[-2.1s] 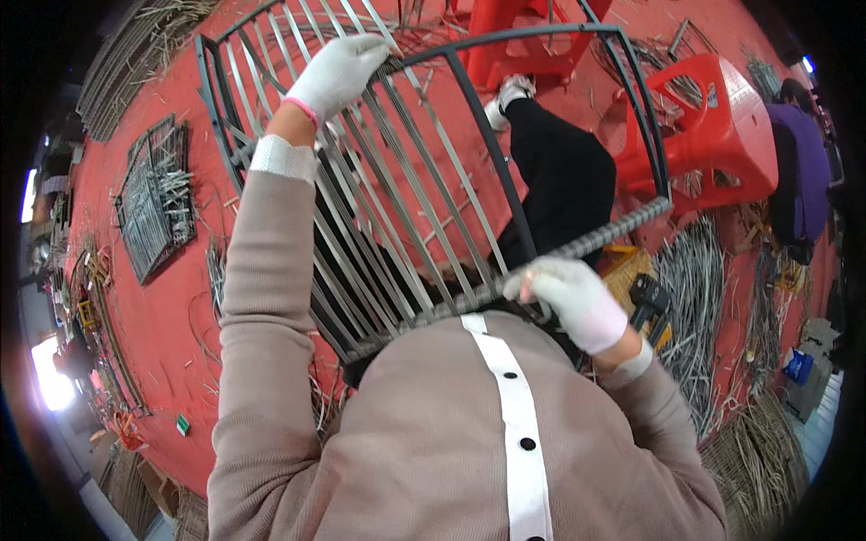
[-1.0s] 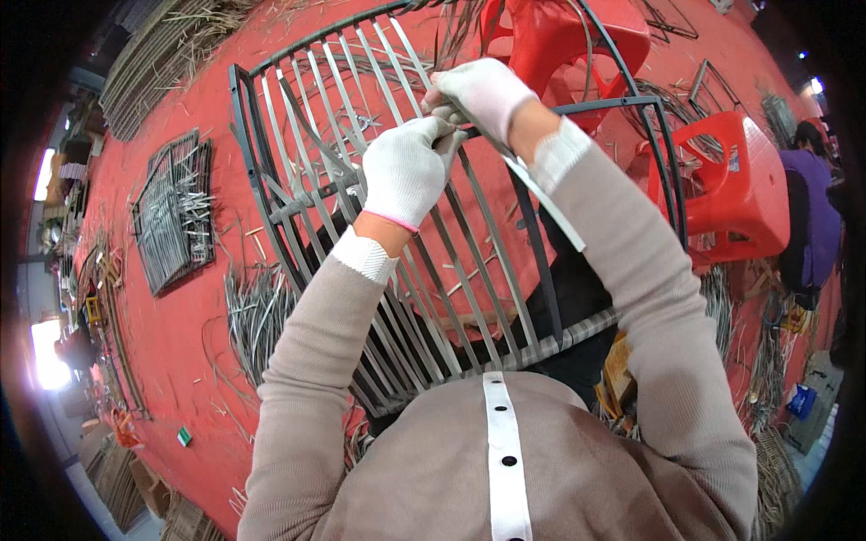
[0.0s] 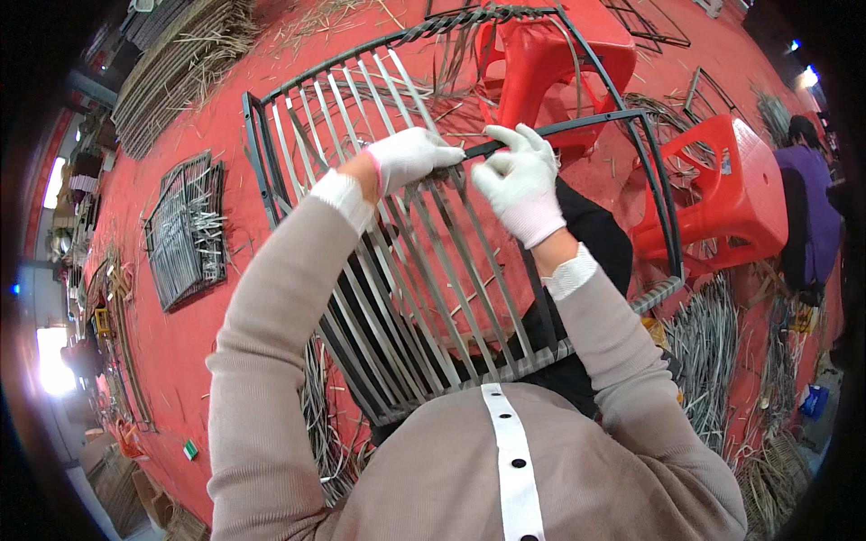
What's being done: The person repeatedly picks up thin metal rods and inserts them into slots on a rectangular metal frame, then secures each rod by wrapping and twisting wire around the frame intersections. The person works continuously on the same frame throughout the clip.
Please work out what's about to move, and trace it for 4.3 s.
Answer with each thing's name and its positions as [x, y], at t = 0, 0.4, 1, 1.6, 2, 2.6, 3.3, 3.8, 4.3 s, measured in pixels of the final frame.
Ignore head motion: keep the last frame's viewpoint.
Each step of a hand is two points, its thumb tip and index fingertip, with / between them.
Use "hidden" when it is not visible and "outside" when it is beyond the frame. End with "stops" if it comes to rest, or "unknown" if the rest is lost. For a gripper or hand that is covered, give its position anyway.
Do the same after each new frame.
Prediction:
black pneumatic staple gun: [667, 365] [667, 365] hidden hidden hidden [660, 366] [497, 144] [482, 138] [695, 328]
left hand: [461, 154]/[450, 170] [461, 153]/[452, 174] [443, 149]/[442, 152] [462, 171]/[459, 162] [469, 158]/[452, 156] [459, 131]/[456, 134] [463, 123]/[457, 126] [463, 126]/[453, 135] [451, 131]/[443, 137]
right hand: [475, 171]/[482, 172] [461, 183]/[471, 166] [480, 155]/[474, 169] [479, 132]/[483, 138] [666, 185]/[659, 163] [646, 385]/[671, 375] [556, 184]/[558, 186] [546, 180]/[547, 186] [692, 339]/[693, 334]

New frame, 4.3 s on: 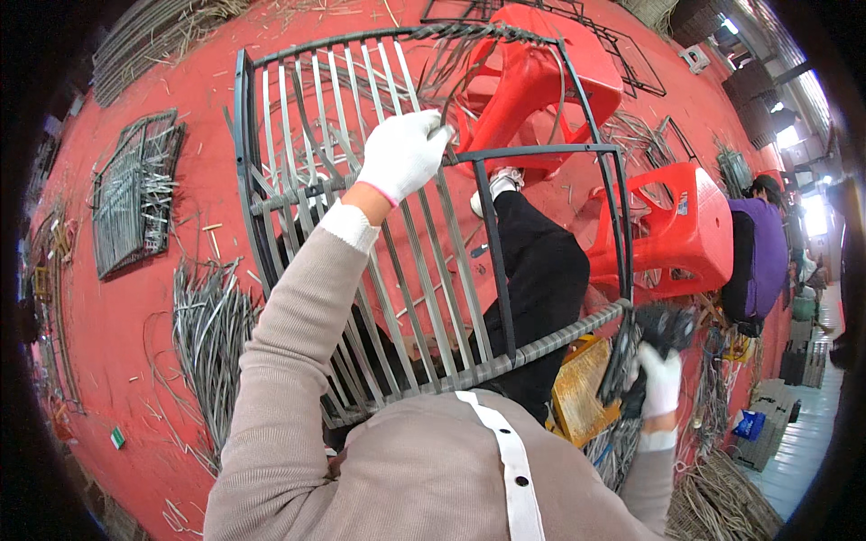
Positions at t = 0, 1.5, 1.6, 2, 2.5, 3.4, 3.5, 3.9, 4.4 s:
dark metal chair frame with woven slats: [444, 162] [441, 199] [440, 205] [448, 207] [445, 200] [442, 200] [442, 198] [443, 199] [431, 204]
gray plastic rattan strip: [464, 264] [454, 241] stops
gray plastic rattan strip: hidden [418, 17] [416, 5] [420, 56] [412, 49] [409, 27] [414, 34] [426, 32] [411, 67]
left hand: [450, 132]/[438, 136] [408, 29]/[402, 27] [404, 21]/[399, 23] [401, 28]/[400, 32] [399, 34]/[395, 30] [411, 37]/[406, 24] [413, 37]/[410, 27] [402, 37]/[403, 30] [390, 39]/[399, 31]
right hand: [641, 354]/[642, 350] outside outside [426, 61]/[427, 62] [412, 67]/[424, 71] [408, 9]/[425, 14] [403, 20]/[425, 23] [512, 191]/[506, 201] [406, 111]/[408, 112]

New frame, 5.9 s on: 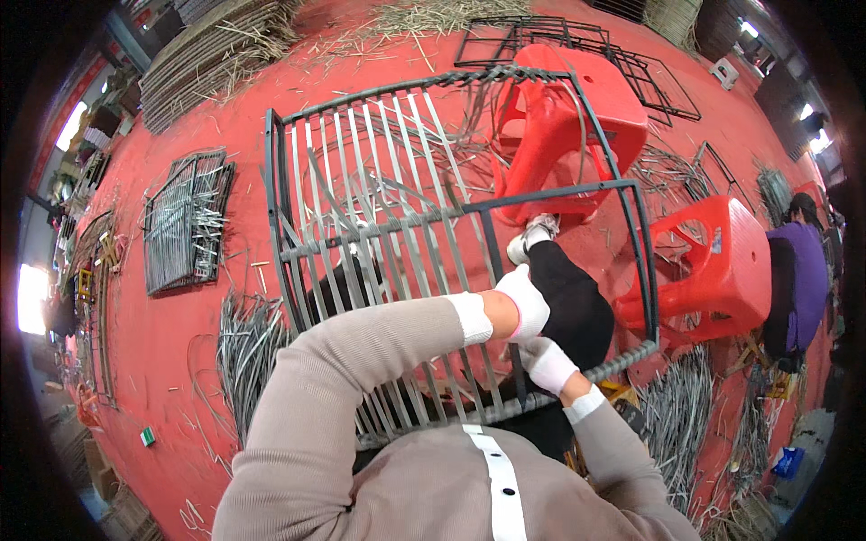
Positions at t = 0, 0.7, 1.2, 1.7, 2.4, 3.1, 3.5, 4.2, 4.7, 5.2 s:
dark metal chair frame with woven slats: [449, 214] [438, 201] [437, 195] [442, 213] [446, 222] [439, 226] [443, 226] stops
gray plastic rattan strip: [484, 277] [469, 280] [462, 285] [478, 319] [482, 330] [474, 311] [476, 312] [478, 317] stops
left hand: [517, 325]/[514, 321] [509, 349]/[509, 345] [509, 353]/[512, 340] [477, 198]/[460, 200] [450, 207]/[452, 202] [435, 221]/[435, 208] [458, 224]/[446, 221] [463, 211]/[455, 208] [476, 214]/[471, 233] [478, 211]/[474, 231]
right hand: [514, 353]/[511, 356] [506, 385]/[514, 359] [500, 368]/[504, 344] [499, 387]/[487, 396] [519, 332]/[508, 345] [443, 170]/[435, 189] [493, 165]/[473, 165] [451, 152]/[444, 174] [489, 267]/[495, 226] [487, 260]/[500, 261]

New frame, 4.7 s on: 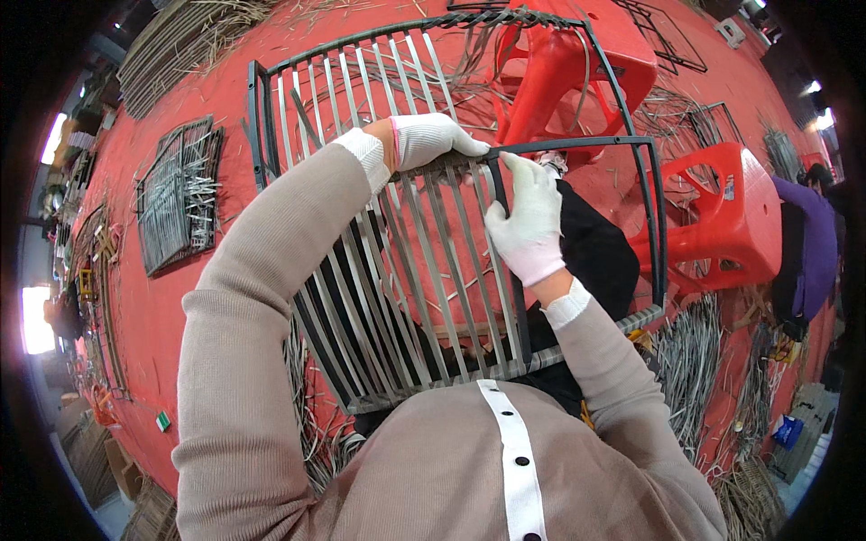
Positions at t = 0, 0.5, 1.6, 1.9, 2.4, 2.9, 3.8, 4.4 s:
dark metal chair frame with woven slats: [452, 161] [453, 160] [456, 157] [458, 157] [463, 154] [467, 154] stops
black pneumatic staple gun: hidden hidden hidden hidden [635, 371] [702, 340] [588, 137] [694, 356]
gray plastic rattan strip: [495, 264] [494, 260] [494, 260] [495, 259] [497, 259] [506, 262] [521, 260] [507, 261]
left hand: [484, 144]/[479, 165] [486, 142]/[482, 163] [494, 145]/[475, 166] [486, 158]/[476, 156] [498, 134]/[489, 136] [510, 132]/[501, 128] [515, 128]/[505, 128] [503, 120]/[494, 122]
right hand: [500, 200]/[506, 157] [498, 192]/[513, 193] [498, 170]/[497, 164] [523, 132]/[523, 125] [610, 404]/[637, 395] [684, 357]/[687, 352] [573, 184]/[580, 181] [676, 368]/[678, 364]

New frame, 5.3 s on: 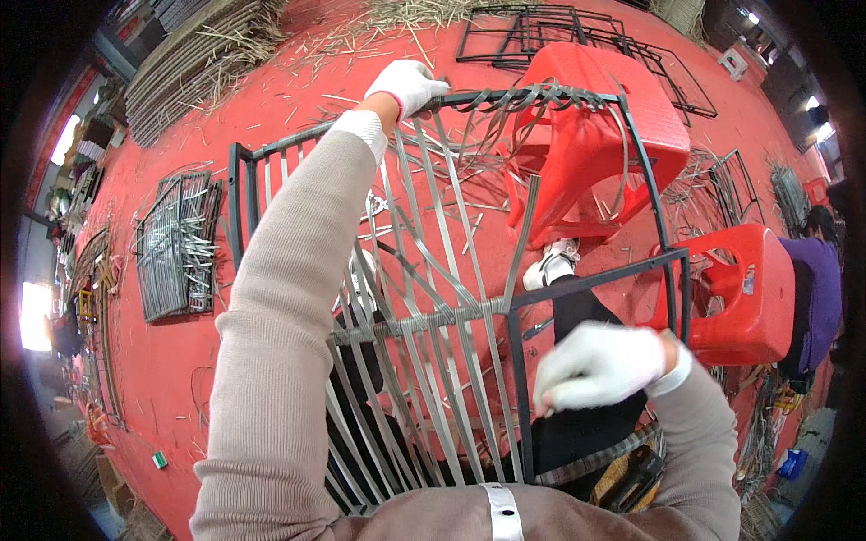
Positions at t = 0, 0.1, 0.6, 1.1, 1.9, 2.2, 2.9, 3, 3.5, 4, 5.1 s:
dark metal chair frame with woven slats: [471, 312] [471, 318] [467, 330] [472, 333] [472, 329] [474, 331] [476, 338] [472, 328] [465, 279] [458, 263] [467, 302]
gray plastic rattan strip: hidden hidden [454, 123] [446, 105] [453, 118] [451, 118] [505, 143] [458, 147] [525, 332] [517, 364] [533, 406]
left hand: [445, 88]/[439, 96] [445, 87]/[437, 98] [434, 110]/[439, 93] [446, 89]/[428, 99] [449, 103]/[444, 88] [445, 107]/[444, 94] [457, 93]/[439, 101] [448, 84]/[434, 86] [536, 406]/[533, 402] [535, 447]/[535, 441] [499, 276]/[496, 267]
right hand: [553, 388]/[549, 389] [531, 370]/[534, 373] [459, 126]/[448, 140] [450, 133]/[448, 133] [447, 119]/[452, 122] [448, 119]/[442, 123] [454, 111]/[447, 109] [464, 141]/[459, 150] [567, 443]/[557, 437] [536, 462]/[528, 455] [552, 315]/[536, 327]

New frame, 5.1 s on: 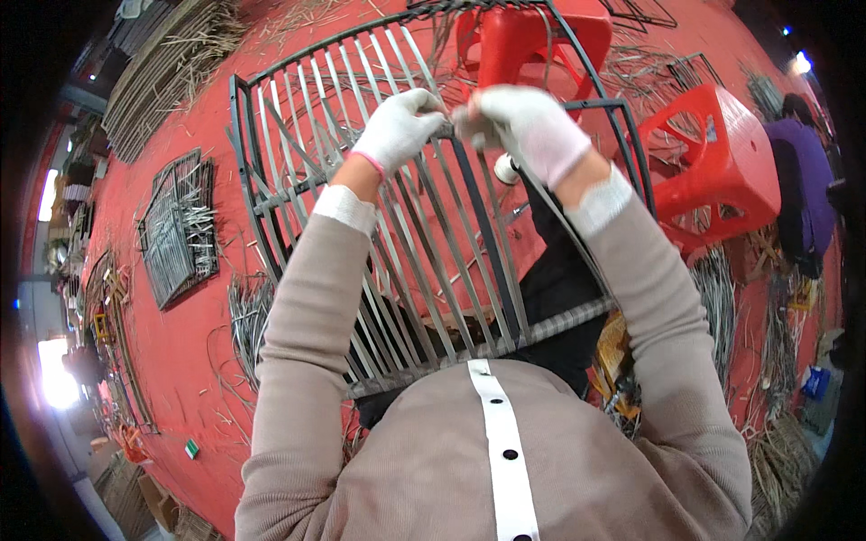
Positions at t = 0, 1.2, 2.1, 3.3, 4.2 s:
gray plastic rattan strip: [498, 223] [476, 226] [486, 237] [480, 236] [478, 239]
left hand: [439, 114]/[438, 113] [434, 135]/[433, 122] [464, 127]/[455, 140] [455, 121]/[450, 122] [463, 130]/[455, 123]
right hand: [474, 110]/[466, 126] [433, 75]/[424, 92] [462, 172]/[458, 171] [455, 83]/[472, 85] [667, 268]/[675, 257]

